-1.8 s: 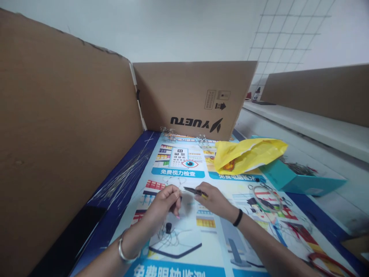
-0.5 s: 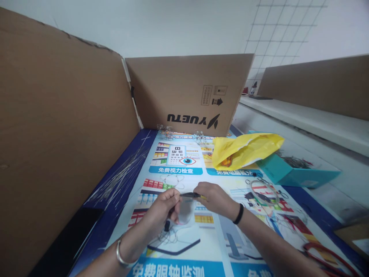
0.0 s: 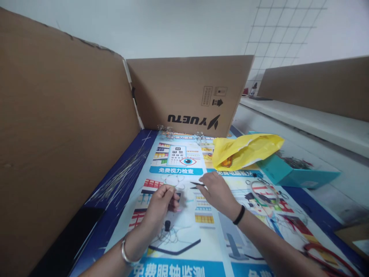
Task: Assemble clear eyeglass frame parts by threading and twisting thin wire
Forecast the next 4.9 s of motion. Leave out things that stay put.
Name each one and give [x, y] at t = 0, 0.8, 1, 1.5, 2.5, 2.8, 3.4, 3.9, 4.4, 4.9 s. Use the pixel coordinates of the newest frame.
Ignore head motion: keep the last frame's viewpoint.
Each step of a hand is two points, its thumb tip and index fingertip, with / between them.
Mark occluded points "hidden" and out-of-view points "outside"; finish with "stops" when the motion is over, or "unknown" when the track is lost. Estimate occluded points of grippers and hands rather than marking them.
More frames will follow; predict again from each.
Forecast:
yellow-handled needle-nose pliers: [205, 185] [205, 187] [205, 187] [205, 187] [205, 187] [205, 187] [199, 190] [194, 192] [194, 193] [196, 197]
thin bent wire frame piece: [178, 190] [183, 197] [184, 197] [183, 199] [184, 199] [181, 193] [179, 190] [178, 190] [180, 192] [181, 195]
left hand: [176, 187]/[176, 193] [181, 196]/[184, 198] [181, 198]/[186, 201] [180, 198]/[185, 199] [182, 198]/[182, 201] [178, 191]/[178, 197] [176, 188]/[176, 192] [177, 189]/[177, 194] [179, 191]/[179, 196] [181, 194]/[180, 199]
right hand: [198, 187]/[200, 188] [189, 198]/[183, 202] [190, 199]/[183, 198] [190, 202]/[182, 203] [187, 202]/[187, 204] [204, 197]/[202, 182] [198, 192]/[199, 191] [192, 198]/[192, 193] [192, 198]/[193, 195] [194, 199]/[197, 198]

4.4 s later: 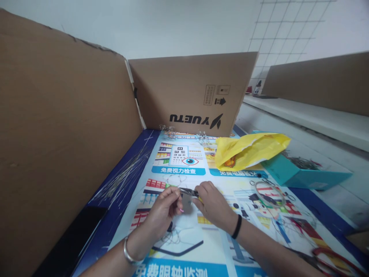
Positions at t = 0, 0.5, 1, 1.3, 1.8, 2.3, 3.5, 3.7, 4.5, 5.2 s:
yellow-handled needle-nose pliers: [196, 194] [198, 197] [200, 194] [199, 196] [199, 195] [199, 194] [201, 205] [202, 209] [203, 200] [198, 198]
thin bent wire frame piece: [182, 192] [183, 195] [184, 197] [183, 195] [183, 195] [184, 194] [188, 208] [188, 215] [188, 201] [184, 196]
left hand: [181, 191]/[181, 196] [183, 194]/[182, 200] [182, 195]/[182, 199] [182, 194]/[181, 199] [183, 194]/[181, 200] [182, 193]/[181, 200] [185, 215]/[182, 216] [185, 222]/[181, 220] [187, 200]/[187, 209] [180, 196]/[179, 202]
right hand: [194, 198]/[195, 195] [196, 200]/[199, 198] [198, 198]/[201, 195] [195, 199]/[198, 195] [195, 199]/[200, 196] [197, 197]/[203, 195] [198, 208]/[202, 202] [200, 209]/[202, 204] [199, 202]/[204, 201] [194, 201]/[196, 200]

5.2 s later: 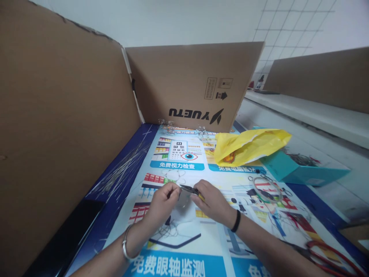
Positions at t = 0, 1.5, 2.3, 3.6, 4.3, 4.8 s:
yellow-handled needle-nose pliers: [197, 192] [199, 192] [199, 194] [200, 185] [196, 189] [198, 191]
thin bent wire frame piece: [182, 191] [184, 191] [185, 193] [179, 182] [182, 186] [183, 187]
left hand: [178, 190]/[178, 197] [181, 189]/[183, 196] [185, 194]/[186, 200] [173, 190]/[178, 184] [176, 194]/[180, 188] [174, 192]/[181, 188]
right hand: [193, 196]/[195, 194] [193, 194]/[198, 196] [195, 197]/[196, 195] [198, 186]/[202, 186] [198, 190]/[201, 189] [200, 191]/[203, 191]

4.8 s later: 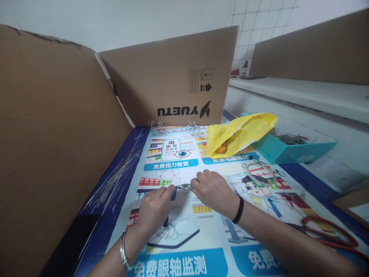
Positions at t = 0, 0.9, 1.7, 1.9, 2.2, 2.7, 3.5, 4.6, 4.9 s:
left hand: [167, 193]/[174, 187] [169, 194]/[175, 187] [169, 195]/[176, 188] [168, 195]/[176, 189] [168, 194]/[175, 189] [169, 184]/[173, 187] [166, 182]/[168, 184] stops
right hand: [194, 188]/[197, 187] [192, 191]/[195, 186] [193, 194]/[196, 189] [193, 195]/[196, 191] [191, 198]/[195, 193] [188, 189]/[194, 191] [186, 192]/[195, 196] [185, 198]/[190, 197] [186, 194]/[193, 198]

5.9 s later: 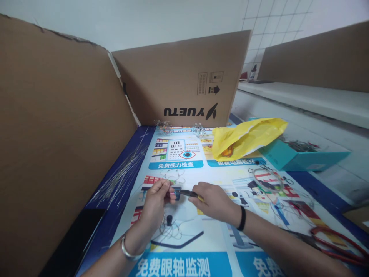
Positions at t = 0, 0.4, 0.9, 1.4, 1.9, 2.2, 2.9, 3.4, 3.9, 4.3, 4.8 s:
yellow-handled needle-nose pliers: [196, 195] [196, 195] [194, 197] [194, 197] [193, 199] [195, 192] [196, 190] [211, 179] stops
thin bent wire frame piece: [175, 188] [175, 188] [174, 186] [172, 185] [173, 186] [176, 183] [175, 184] [177, 185] [186, 190] stops
left hand: [171, 181]/[172, 185] [171, 181]/[172, 185] [171, 181]/[173, 186] [166, 182]/[169, 182] [168, 182]/[171, 184] [172, 182]/[177, 184] [170, 181]/[172, 186] [174, 183]/[176, 189] [183, 189]/[185, 196] [180, 187]/[181, 197] [184, 191]/[183, 201]
right hand: [191, 199]/[195, 198] [190, 199]/[195, 196] [189, 201]/[192, 197] [189, 201]/[193, 199] [188, 202]/[193, 201] [189, 194]/[195, 199] [191, 192]/[200, 199] [206, 184]/[211, 178] [193, 185]/[192, 190] [193, 187]/[190, 191] [192, 190]/[191, 194]

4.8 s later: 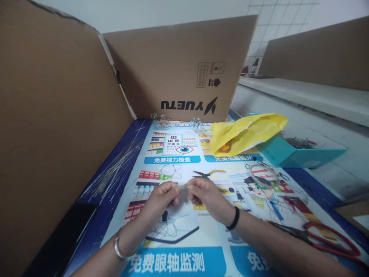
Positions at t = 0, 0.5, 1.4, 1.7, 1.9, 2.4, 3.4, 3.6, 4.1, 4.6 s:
left hand: [180, 187]/[178, 197] [179, 188]/[178, 197] [175, 185]/[175, 193] [176, 186]/[177, 193] [175, 185]/[176, 193] [178, 194]/[184, 192] [180, 196]/[185, 199] [181, 197]/[185, 201] [189, 206]/[193, 208] [182, 202]/[189, 208]
right hand: [188, 185]/[187, 190] [187, 188]/[185, 190] [184, 203]/[180, 202] [186, 201]/[186, 205] [186, 198]/[186, 203] [189, 192]/[189, 197] [190, 189]/[187, 189] [189, 187]/[185, 185] [189, 185]/[189, 189] [191, 185]/[191, 189]

